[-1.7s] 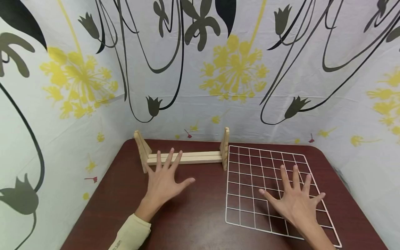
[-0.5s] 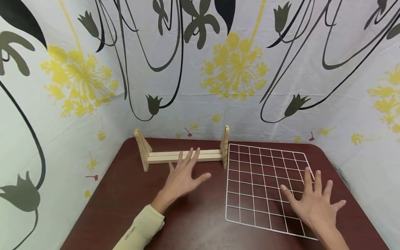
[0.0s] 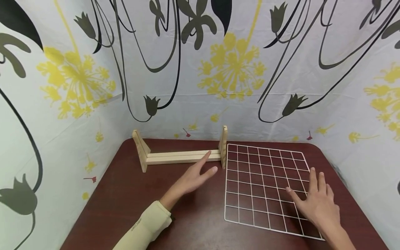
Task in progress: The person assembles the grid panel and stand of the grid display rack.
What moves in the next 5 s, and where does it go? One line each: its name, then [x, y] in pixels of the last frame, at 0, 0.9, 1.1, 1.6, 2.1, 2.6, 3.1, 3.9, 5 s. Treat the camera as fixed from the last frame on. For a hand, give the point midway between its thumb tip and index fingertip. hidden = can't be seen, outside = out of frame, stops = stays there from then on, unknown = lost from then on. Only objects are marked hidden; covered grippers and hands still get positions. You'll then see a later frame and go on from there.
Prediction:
white wire grid panel: [269, 181] [269, 181] [269, 181] [270, 181] [269, 180] [270, 180] [274, 182] [275, 162] [229, 153]
left hand: [217, 159] [226, 164] [228, 166] [230, 165] [226, 163] [229, 163] [236, 164] [228, 143] [185, 139]
right hand: [305, 178] [312, 183] [315, 184] [322, 191] unknown

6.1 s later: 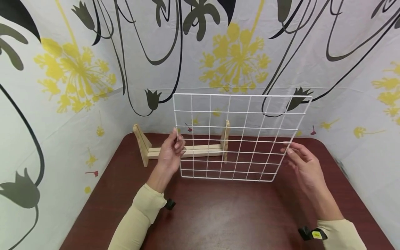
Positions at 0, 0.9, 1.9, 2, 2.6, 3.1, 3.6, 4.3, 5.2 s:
white wire grid panel: [234, 140] [236, 137] [241, 131] [241, 131] [246, 129] [247, 128] [250, 129] [257, 130] [256, 124]
wooden rack stand: [186, 151] [186, 151] [186, 151] [186, 151] [186, 151] [186, 151] [186, 150] [198, 151] [217, 150]
left hand: [181, 134] [183, 133] [189, 131] [188, 132] [183, 124] [125, 120] [141, 126] [158, 126] [181, 126]
right hand: [290, 147] [293, 140] [235, 112] [236, 111] [240, 109] [244, 108] [248, 109] [255, 110] [250, 99]

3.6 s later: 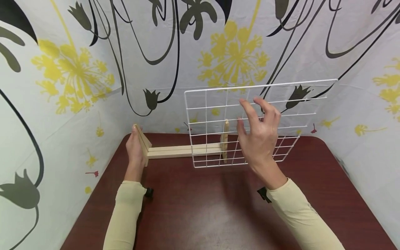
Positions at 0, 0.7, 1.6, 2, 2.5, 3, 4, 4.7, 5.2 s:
white wire grid panel: [248, 128] [255, 129] [254, 123] [249, 107] [239, 88] [235, 76] [241, 76] [234, 86] [230, 87]
wooden rack stand: [184, 150] [197, 150] [216, 149] [221, 149] stops
left hand: [140, 126] [156, 126] [179, 125] [185, 124] stops
right hand: [245, 108] [252, 109] [247, 97] [243, 79] [236, 58] [232, 40] [234, 41] [223, 55] [222, 59]

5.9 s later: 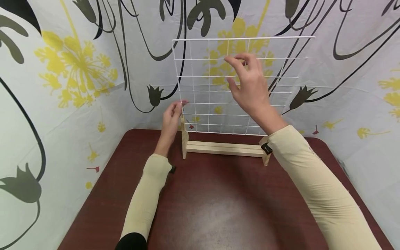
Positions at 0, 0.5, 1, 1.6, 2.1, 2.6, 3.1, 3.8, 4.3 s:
white wire grid panel: [234, 92] [234, 93] [233, 93] [232, 95] [234, 99] [235, 100] [232, 104] [231, 108] [231, 112]
left hand: [187, 102] [186, 79] [185, 79] [185, 82] [188, 85] [190, 86] [188, 92] [188, 97] [189, 102]
right hand: [231, 67] [231, 72] [303, 60] [295, 79] [296, 86] [296, 90] [292, 92] [287, 98] [285, 103]

